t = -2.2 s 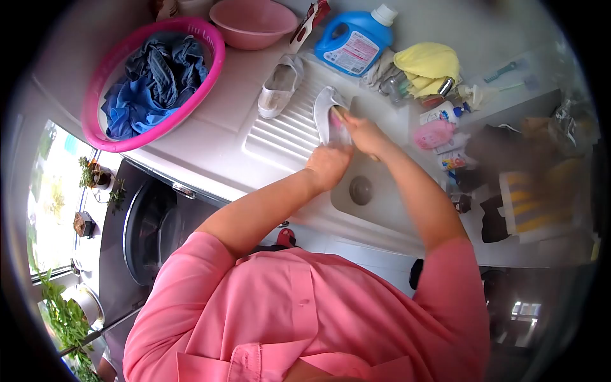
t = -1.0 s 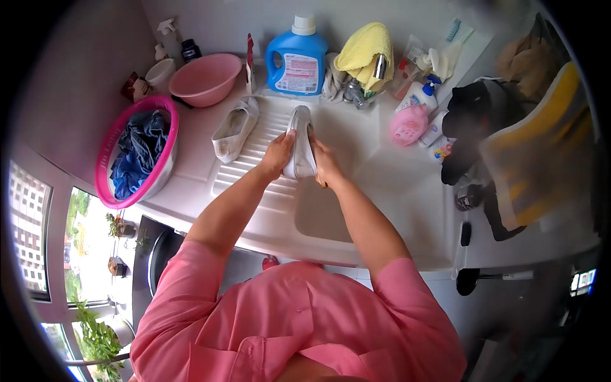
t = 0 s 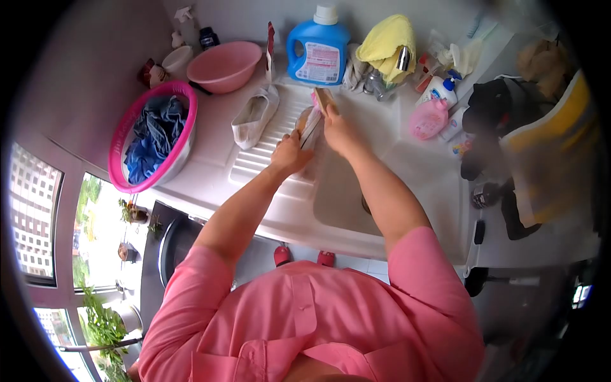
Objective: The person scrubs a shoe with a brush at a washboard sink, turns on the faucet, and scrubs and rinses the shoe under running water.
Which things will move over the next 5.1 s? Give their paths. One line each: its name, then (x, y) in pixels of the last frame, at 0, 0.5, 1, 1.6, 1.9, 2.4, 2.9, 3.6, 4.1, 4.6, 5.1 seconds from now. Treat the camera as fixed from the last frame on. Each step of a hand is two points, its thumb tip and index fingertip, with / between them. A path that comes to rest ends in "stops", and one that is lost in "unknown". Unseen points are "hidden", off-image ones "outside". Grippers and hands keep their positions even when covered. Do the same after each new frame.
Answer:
white flat shoe: (307, 134) (303, 137) (301, 138) (292, 139) (294, 139) (288, 136) (305, 131) (301, 126) (295, 124) (289, 124) (288, 124)
wooden brush with pink bristles: (326, 104) (318, 114) (323, 108) (324, 134) (319, 105) (311, 122) (329, 126) (345, 134) (352, 121) (340, 120) (338, 118)
left hand: (308, 155)/(297, 137) (305, 151)/(294, 134) (299, 146)/(294, 138) (280, 136)/(300, 134) (281, 141)/(305, 143) (281, 132)/(303, 134) (297, 130)/(316, 132) (334, 155)/(327, 150) (336, 129)/(334, 130) (329, 109)/(330, 113) (329, 125)/(336, 125)
right hand: (328, 117)/(330, 108) (321, 134)/(324, 121) (327, 111)/(321, 110) (332, 150)/(329, 142) (323, 110)/(316, 110) (318, 140)/(321, 125) (331, 137)/(333, 124) (347, 144)/(338, 140) (348, 144)/(354, 129) (335, 143)/(342, 129) (341, 138)/(345, 126)

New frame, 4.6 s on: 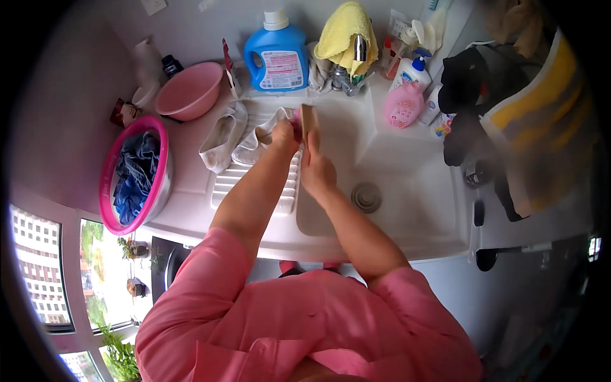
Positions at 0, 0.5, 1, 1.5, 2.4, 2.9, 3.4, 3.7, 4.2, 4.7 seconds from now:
white flat shoe: (260, 139) (258, 139) (254, 150) (262, 158) (259, 161) (259, 157) (272, 159) (271, 153) (277, 131) (258, 142)
wooden brush with pink bristles: (307, 126) (306, 124) (307, 146) (305, 140) (295, 159) (289, 158) (323, 176) (322, 162) (297, 146) (254, 142)
left hand: (297, 115)/(300, 119) (300, 131)/(307, 130) (301, 128)/(312, 134) (302, 157)/(306, 159) (299, 173)/(298, 172) (300, 172)/(298, 174) (288, 172)/(289, 172) (296, 161)/(297, 159) (279, 124)/(295, 115) (227, 158)/(252, 139)
right hand: (306, 151)/(312, 134) (313, 144)/(315, 130) (316, 175)/(317, 156) (313, 166)/(318, 145) (318, 176)/(303, 162) (311, 176)/(294, 161) (351, 200)/(335, 183) (335, 188)/(334, 167) (305, 178)/(309, 156) (266, 167)/(263, 144)

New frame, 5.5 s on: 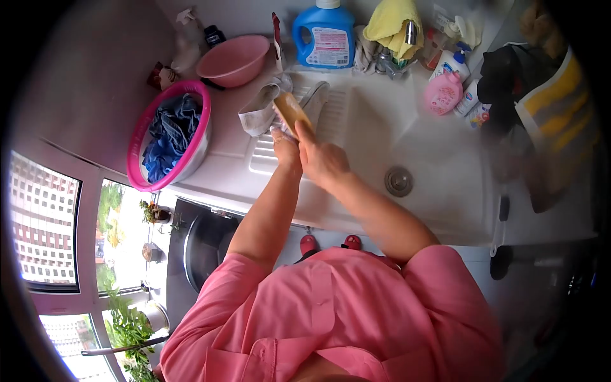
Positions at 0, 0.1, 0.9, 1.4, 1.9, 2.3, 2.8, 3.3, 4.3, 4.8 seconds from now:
white flat shoe: (307, 105) (309, 105) (301, 109) (301, 118) (308, 119) (308, 118) (309, 119) (318, 121) (312, 120) (307, 111)
wooden brush with pink bristles: (292, 116) (294, 119) (295, 107) (318, 112) (328, 139) (325, 127) (339, 149) (350, 138) (320, 150) (328, 149)
left hand: (275, 129)/(294, 120) (275, 125)/(291, 121) (274, 121)/(297, 111) (278, 129)/(294, 127) (297, 125)/(303, 120) (299, 123)/(299, 119) (305, 122)/(306, 121) (316, 128)/(313, 120) (305, 123)/(302, 115) (292, 111)/(301, 114)
right hand: (302, 147)/(302, 123) (308, 150)/(305, 126) (304, 128)/(305, 110) (331, 129)/(330, 115) (346, 149)/(335, 144) (329, 131)/(320, 127) (323, 126)/(317, 127) (326, 111)/(323, 106) (335, 160)/(316, 145) (335, 153)/(326, 145)

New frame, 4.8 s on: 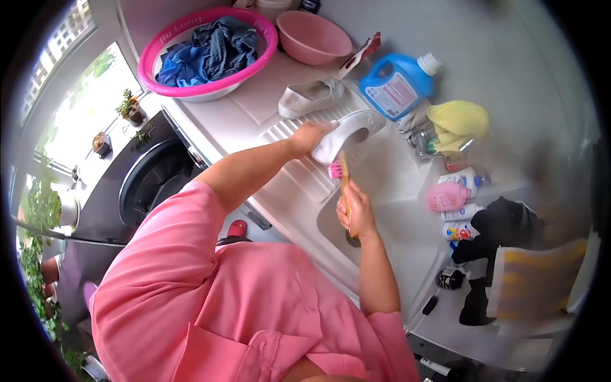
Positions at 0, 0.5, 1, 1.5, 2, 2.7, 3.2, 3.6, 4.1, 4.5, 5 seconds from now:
white flat shoe: (346, 134) (345, 135) (344, 140) (351, 147) (341, 147) (339, 153) (340, 136) (339, 135) (349, 137) (334, 142) (334, 157)
wooden brush with pink bristles: (343, 179) (355, 150) (350, 172) (358, 161) (364, 165) (374, 134) (367, 162) (370, 171) (374, 174) (353, 152) (371, 127)
left hand: (335, 124)/(337, 131) (338, 134)/(339, 134) (340, 139)/(341, 134) (344, 142)/(345, 145) (343, 147)/(333, 129) (332, 162)/(330, 139) (322, 147)/(334, 146) (315, 121)/(341, 139) (329, 154)/(343, 148) (338, 136)/(352, 140) (357, 139)/(367, 144)
right hand: (348, 187)/(341, 173) (356, 158)/(358, 143) (354, 161)/(344, 157) (363, 147)/(362, 139) (361, 192)/(371, 175) (373, 148)/(377, 140) (368, 173)/(369, 163) (367, 188)/(371, 176) (366, 196)/(376, 182) (344, 184)/(361, 164) (364, 148)/(377, 134)

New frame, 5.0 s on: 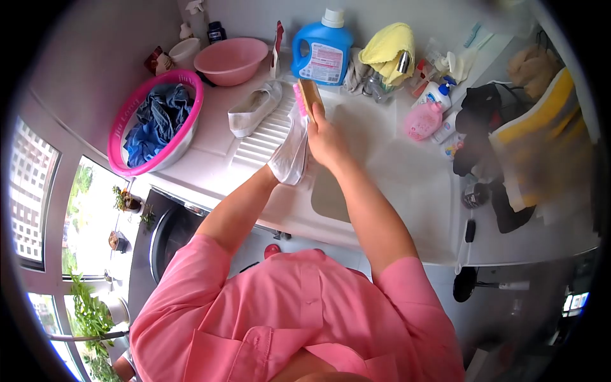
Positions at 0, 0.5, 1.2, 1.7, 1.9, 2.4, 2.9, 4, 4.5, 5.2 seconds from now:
white flat shoe: (293, 145) (281, 158) (245, 144) (269, 140) (285, 133) (280, 139) (290, 138) (310, 116) (331, 116) (313, 118)
wooden brush with pink bristles: (308, 102) (303, 119) (286, 128) (279, 134) (310, 106) (294, 121) (298, 119) (343, 123) (373, 129) (356, 137)
left hand: (302, 119)/(315, 118) (301, 135)/(308, 151) (231, 167)/(217, 151) (275, 157)/(255, 145) (282, 156)/(264, 141) (285, 154)/(273, 138) (295, 147)/(281, 138) (302, 121)/(300, 112) (356, 117)/(351, 116) (339, 138)/(336, 134)
right hand: (312, 123)/(318, 105) (312, 138)/(309, 126) (296, 146)/(297, 131) (291, 160)/(291, 135) (316, 117)/(319, 106) (303, 139)/(305, 123) (305, 140)/(309, 119) (343, 155)/(350, 132) (361, 160)/(376, 141) (348, 154)/(359, 140)

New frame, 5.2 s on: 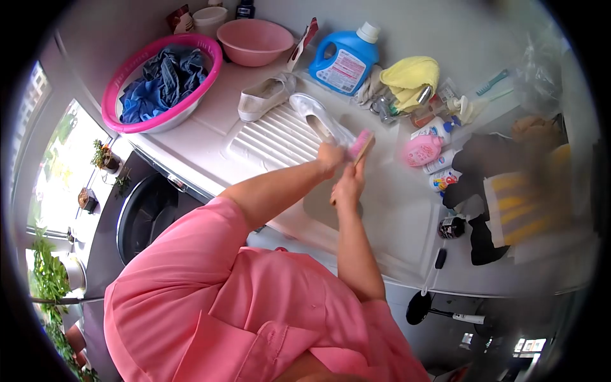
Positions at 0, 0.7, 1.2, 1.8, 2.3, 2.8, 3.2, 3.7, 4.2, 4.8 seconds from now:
white flat shoe: (321, 121) (321, 105) (323, 114) stops
white flat shoe: (266, 95) (266, 95) (267, 97) (279, 142) (320, 162) (308, 155) (315, 157) (391, 159) (355, 161) (340, 161)
wooden brush with pink bristles: (361, 150) (348, 152) (351, 156) (367, 167) (379, 179) (366, 170) (373, 179) (373, 197) (398, 195) (374, 164)
left hand: (344, 147)/(340, 142) (334, 120)/(330, 116) (290, 94)/(282, 84) (304, 149)/(303, 143) (360, 170)/(357, 164) (350, 159)/(352, 154) (352, 166)/(356, 163) (387, 151)/(388, 152) (371, 145)/(369, 148) (349, 137)/(349, 141)
right hand: (350, 164)/(362, 153) (347, 158)/(351, 153) (355, 164)/(350, 162) (370, 180)/(364, 171) (374, 193)/(382, 181) (362, 187)/(369, 177) (369, 187)/(371, 176) (378, 198)/(371, 194) (388, 218)/(388, 211) (366, 191)/(376, 172)

